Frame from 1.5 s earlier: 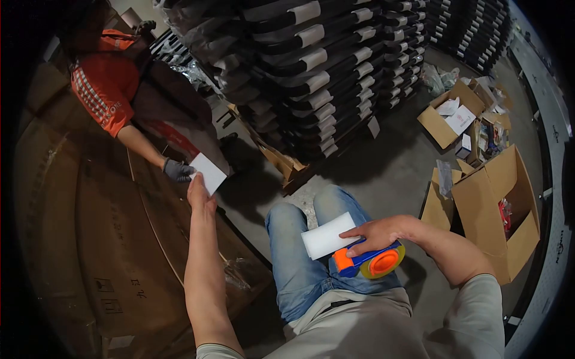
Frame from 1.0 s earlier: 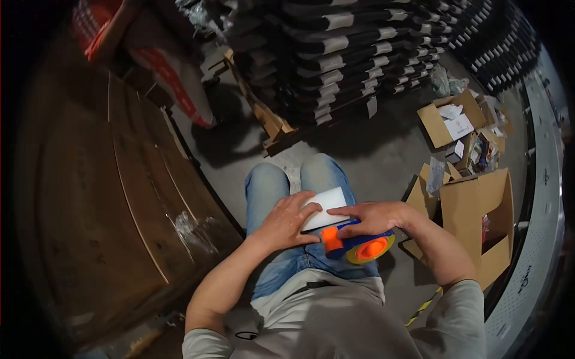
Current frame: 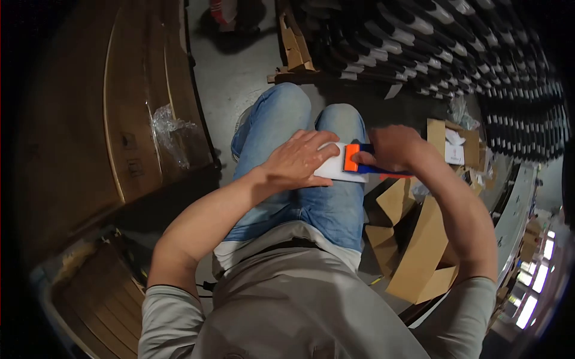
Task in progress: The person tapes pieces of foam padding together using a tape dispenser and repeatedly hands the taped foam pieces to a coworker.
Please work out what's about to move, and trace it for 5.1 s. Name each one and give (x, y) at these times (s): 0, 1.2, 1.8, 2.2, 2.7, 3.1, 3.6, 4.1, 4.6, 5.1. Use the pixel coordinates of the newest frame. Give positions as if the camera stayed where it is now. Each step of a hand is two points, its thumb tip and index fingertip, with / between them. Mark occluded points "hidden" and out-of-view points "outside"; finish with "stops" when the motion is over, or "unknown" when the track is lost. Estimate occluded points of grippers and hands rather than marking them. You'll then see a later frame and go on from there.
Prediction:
blue and orange tape dispenser: (370, 162) (380, 162) (400, 165) (402, 167) (384, 174) (412, 215) (366, 212) (369, 212) stops
stack of white foam sheets: (331, 162) (340, 161) (341, 161) (340, 161) (335, 160) (344, 160) (354, 166) (346, 163) stops
taped white foam sheet: hidden hidden hidden hidden hidden hidden (347, 138) (306, 64) outside outside
left hand: (327, 182)/(337, 155) (332, 184)/(355, 162) (331, 180)/(355, 161) (341, 185)/(360, 163) (351, 184)/(369, 162) (353, 175)/(365, 155) (346, 133)/(346, 127) (300, 46)/(305, 47) outside outside
right hand: (356, 161)/(378, 149) (376, 163)/(380, 151) (397, 165)/(405, 154) (395, 166)/(407, 154) (378, 172)/(388, 159) (405, 207)/(402, 196) (359, 189)/(354, 161) (363, 188)/(352, 165) stops

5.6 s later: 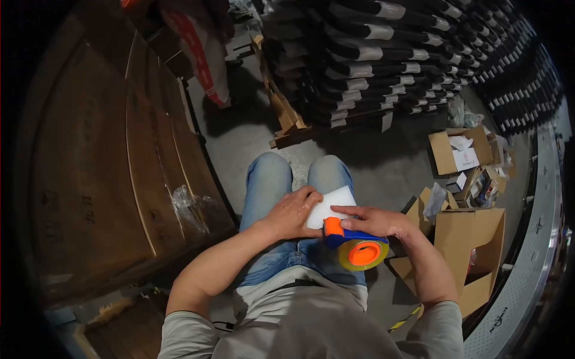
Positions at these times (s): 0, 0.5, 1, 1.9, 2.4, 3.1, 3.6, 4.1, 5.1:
blue and orange tape dispenser: (357, 245) (368, 232) (354, 203) (360, 204) (383, 201) (371, 211) (411, 248) (351, 257) (359, 252)
stack of white foam sheets: (329, 206) (322, 207) (317, 208) (323, 206) (328, 205) (320, 207) (325, 208) (323, 204) (318, 209)
left hand: (317, 230)/(321, 200) (304, 223)/(318, 198) (306, 226)/(317, 201) (322, 225)/(337, 206) (320, 224)/(336, 206) (324, 224)/(336, 207) (320, 222)/(331, 206) (318, 213)/(325, 198) (242, 113)/(251, 114)
right hand: (342, 225)/(334, 211) (356, 217)/(348, 206) (337, 206)/(357, 189) (351, 207)/(362, 192) (375, 203)/(386, 190) (362, 209)/(373, 196) (397, 244)/(405, 234) (333, 253)/(332, 216) (336, 242)/(335, 209)

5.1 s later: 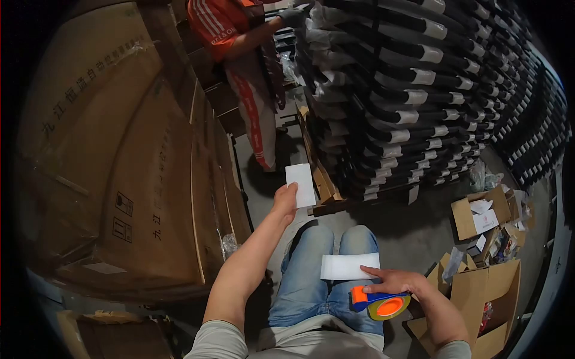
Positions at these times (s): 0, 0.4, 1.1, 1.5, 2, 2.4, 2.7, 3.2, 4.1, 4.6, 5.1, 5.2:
taped white foam sheet: (301, 185) (296, 182) (315, 204) (311, 203) (310, 204) (309, 203) (309, 203) (308, 203) (304, 201) stops
left hand: (296, 182)/(302, 184) (291, 178)/(297, 179) (310, 203)/(313, 203) (307, 203)/(311, 201) (305, 203)/(309, 202) (303, 203)/(308, 201) (303, 203)/(308, 201) (303, 203)/(307, 201) (297, 200)/(299, 198) (295, 200)/(298, 199) (295, 200)/(299, 199) (298, 201)/(302, 200)

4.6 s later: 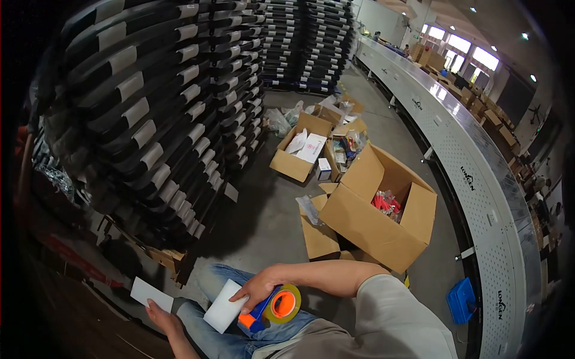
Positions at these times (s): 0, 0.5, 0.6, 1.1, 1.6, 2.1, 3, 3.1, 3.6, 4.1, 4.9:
blue and orange tape dispenser: (271, 307) (271, 307) (272, 307) (269, 310) (270, 308) (268, 310) (259, 316) (259, 313) (232, 287) (226, 303) (234, 283)
stack of white foam sheets: (226, 306) (226, 305) (226, 306) (219, 310) (220, 309) (220, 308) (214, 312) (213, 312) (217, 313) (219, 314) (212, 314)
taped white foam sheet: (152, 295) (151, 296) (151, 296) (149, 290) (91, 269) hidden hidden hidden hidden hidden hidden
left hand: (147, 301)/(149, 296) (146, 301)/(149, 296) (148, 300)/(151, 295) (144, 292)/(146, 289) (86, 269)/(92, 270) (194, 305)/(185, 297) (226, 318)/(212, 308) (228, 320)/(213, 309) (230, 320)/(214, 310) (230, 320)/(210, 310) (232, 316)/(218, 303)
right hand: (245, 314)/(231, 299) (244, 314)/(230, 300) (245, 314)/(231, 300) (242, 314)/(232, 302) (243, 312)/(233, 300) (245, 313)/(230, 300) (240, 319)/(225, 307) (242, 315)/(227, 304) (217, 289)/(225, 277) (214, 307)/(220, 295) (223, 288)/(230, 275)

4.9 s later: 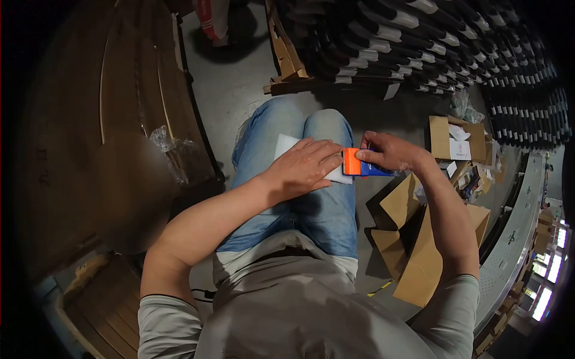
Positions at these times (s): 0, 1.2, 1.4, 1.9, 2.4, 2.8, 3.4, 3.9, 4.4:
blue and orange tape dispenser: (367, 163) (392, 169) (391, 170) (378, 171) (419, 236) (382, 234) (358, 205) (356, 203) (357, 179)
stack of white foam sheets: (314, 160) (319, 161) (318, 161) (316, 161) (313, 158) (347, 171) (322, 163) (311, 162) (318, 152)
taped white foam sheet: hidden hidden hidden hidden hidden (346, 149) (297, 98) (249, 51) (277, 80)
left hand: (328, 184)/(337, 160) (323, 183)/(341, 164) (324, 183)/(341, 164) (325, 184)/(339, 164) (320, 179)/(331, 162) (332, 157)/(343, 146) (295, 96)/(299, 92) (246, 48)/(247, 46) (269, 81)/(263, 77)
right hand: (357, 156)/(368, 152) (385, 163)/(395, 156) (376, 163)/(391, 154) (365, 165)/(386, 157) (404, 225)/(413, 216) (381, 218)/(365, 187) (354, 165)/(337, 158) (351, 163)/(334, 157) (357, 155)/(341, 156)

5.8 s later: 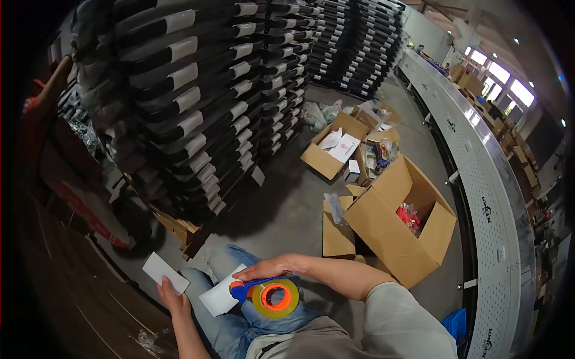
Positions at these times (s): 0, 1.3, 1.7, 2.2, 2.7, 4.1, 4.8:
taped white foam sheet: (166, 274) (166, 275) (167, 274) (168, 274) (167, 274) (146, 252) (95, 222)
left hand: (161, 277)/(161, 272) (165, 280)/(162, 273) (168, 278)/(164, 272) (169, 278)/(164, 272) (169, 278)/(165, 272) (146, 259)/(139, 254) (91, 228)/(85, 231)

